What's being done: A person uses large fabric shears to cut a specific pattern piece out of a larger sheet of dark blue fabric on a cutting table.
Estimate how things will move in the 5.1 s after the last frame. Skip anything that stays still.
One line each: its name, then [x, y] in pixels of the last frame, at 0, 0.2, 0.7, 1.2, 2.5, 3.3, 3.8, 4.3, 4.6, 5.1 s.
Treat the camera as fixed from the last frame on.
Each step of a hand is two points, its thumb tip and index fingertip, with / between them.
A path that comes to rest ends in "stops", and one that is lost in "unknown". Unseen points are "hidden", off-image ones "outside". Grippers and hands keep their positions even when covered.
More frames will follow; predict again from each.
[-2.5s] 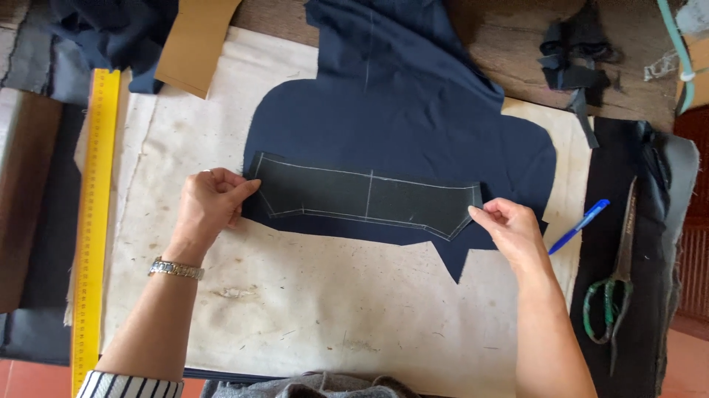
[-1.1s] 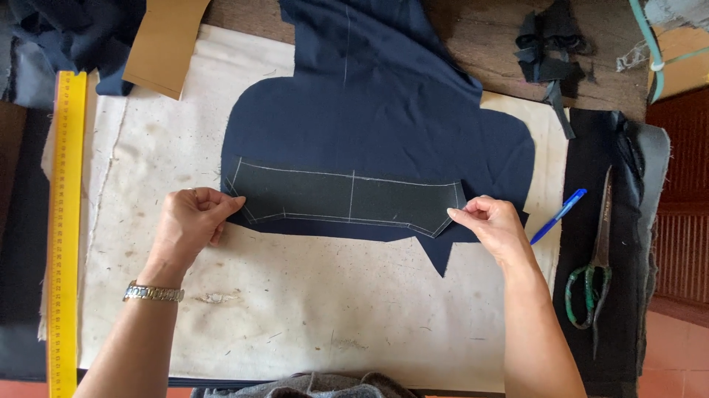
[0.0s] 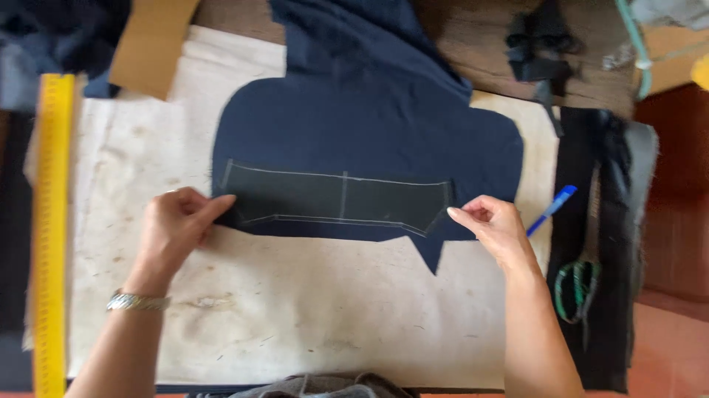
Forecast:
green-handled fabric shears: [586, 256] [586, 256] [589, 258] [599, 255] [386, 345] [402, 314] [413, 291] [473, 306] [485, 285] [493, 270]
left hand: [229, 202]/[215, 215] [198, 201]/[188, 218] [173, 216]/[169, 221] [427, 223]/[446, 193] [426, 227]/[450, 202] unknown
right hand: [455, 212]/[463, 218] [534, 229]/[542, 225] [574, 286]/[595, 263] [571, 292]/[607, 265] [389, 342]/[349, 345] [417, 304]/[367, 320] [415, 278]/[383, 298] [469, 302]/[445, 330] [472, 283]/[460, 317] [474, 276]/[457, 295]

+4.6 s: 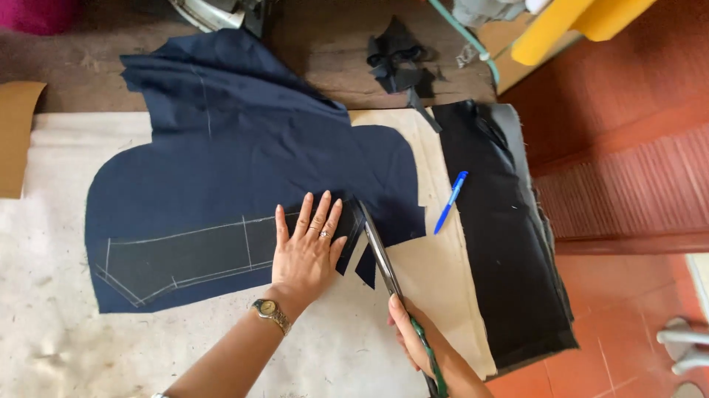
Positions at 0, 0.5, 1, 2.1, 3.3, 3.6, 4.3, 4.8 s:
green-handled fabric shears: [395, 290] [400, 276] [400, 271] [459, 288] hidden hidden [457, 207] [441, 179]
triangular blue fabric scrap: hidden hidden hidden [378, 268] [427, 130] hidden hidden hidden
left hand: [345, 241]/[341, 202] [350, 237]/[345, 198] [350, 237]/[344, 197] [377, 262]/[347, 214] [419, 138]/[407, 142] [374, 192]/[365, 179] [377, 252]/[365, 221] [377, 251]/[364, 220]
right hand: [393, 291]/[394, 329] [393, 283]/[389, 306] [391, 274]/[396, 307] [466, 307]/[479, 315] unknown

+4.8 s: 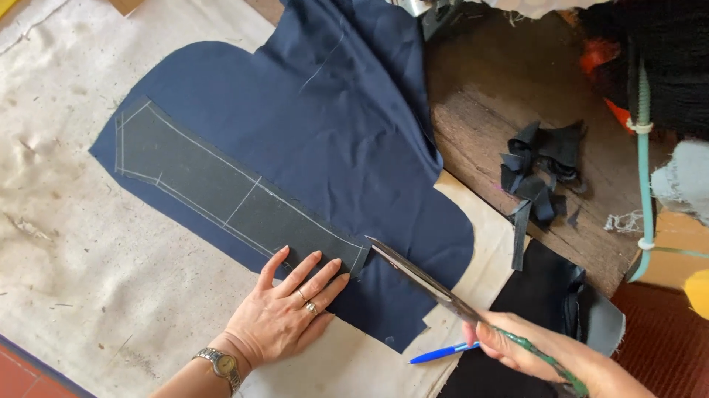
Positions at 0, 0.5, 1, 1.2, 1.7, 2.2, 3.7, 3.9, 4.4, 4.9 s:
green-handled fabric shears: [465, 312] [470, 290] [466, 289] [453, 286] [441, 291] [434, 292] [382, 255] [365, 245] [352, 234] [331, 224]
right hand: [477, 314]/[472, 345] [469, 308]/[489, 320] [466, 306]/[483, 312] [446, 300]/[471, 301] [436, 304]/[454, 321] [425, 303]/[454, 308] [378, 274]/[410, 278] [354, 257]/[386, 265] [336, 245]/[359, 241] [316, 233]/[353, 246]

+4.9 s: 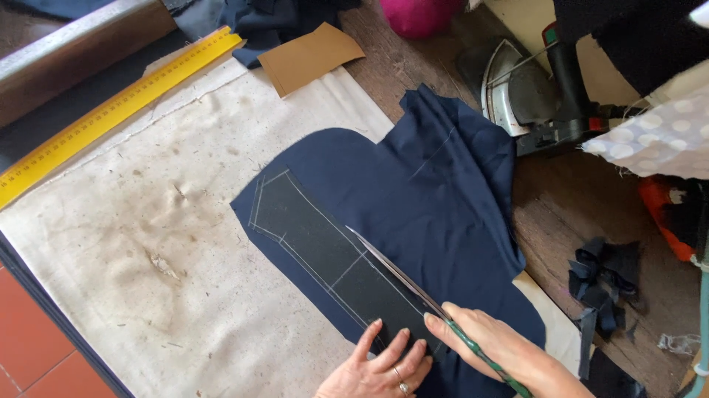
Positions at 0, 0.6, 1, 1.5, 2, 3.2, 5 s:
green-handled fabric shears: [438, 310] [417, 292] [403, 280] [396, 277] [373, 263] [333, 233] outside
dark blue fabric sheet: [423, 221] [423, 221] [423, 221] [423, 221] [423, 221] [423, 221] [438, 73]
left hand: [416, 387]/[429, 360] [406, 362]/[421, 352] [307, 232]/[283, 176] [306, 233]/[283, 177] [303, 229]/[278, 173] [303, 224]/[276, 166] outside
right hand: [423, 315]/[458, 335] [405, 300]/[436, 321] [388, 292]/[430, 303] [383, 284]/[417, 302] [360, 269]/[389, 289] [315, 231]/[338, 264] outside

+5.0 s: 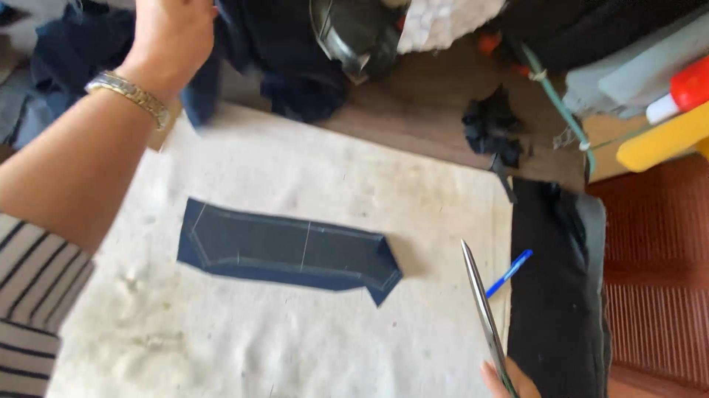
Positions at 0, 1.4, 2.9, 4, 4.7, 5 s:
green-handled fabric shears: [496, 352] [462, 333] [443, 309] [416, 291] [388, 287] [385, 286]
dark blue fabric sheet: [260, 55] [298, 82] stops
left hand: outside/[173, 8] [382, 298]/[386, 306] [348, 301]/[353, 302] [340, 290]/[347, 296] stops
right hand: [510, 379]/[488, 367] [508, 361]/[475, 336] [447, 312]/[462, 336] [464, 321]/[426, 304] [431, 323]/[392, 299] [424, 313]/[395, 290]

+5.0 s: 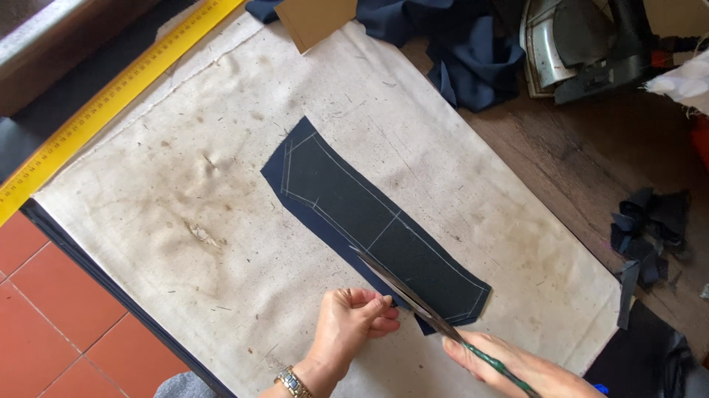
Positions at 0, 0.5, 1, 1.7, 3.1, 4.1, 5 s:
green-handled fabric shears: [443, 326] [427, 310] [413, 292] [386, 261] [281, 290] [275, 262] [210, 241]
long thin blue fabric strip: [399, 303] [390, 300] [384, 296] [377, 292] [96, 29] stops
small pointed blue fabric scrap: hidden hidden hidden hidden hidden [272, 156] [246, 75]
left hand: [390, 295]/[391, 305] [388, 296]/[388, 306] [390, 294]/[390, 309] [390, 297]/[388, 311] [219, 169]/[226, 169] [252, 164]/[255, 165] [223, 70]/[236, 58]
right hand: [479, 389]/[448, 335] [422, 325]/[406, 308] [404, 302]/[404, 325] [377, 272]/[414, 292] [274, 293]/[258, 332] [266, 258]/[250, 295] [201, 241]/[159, 277]

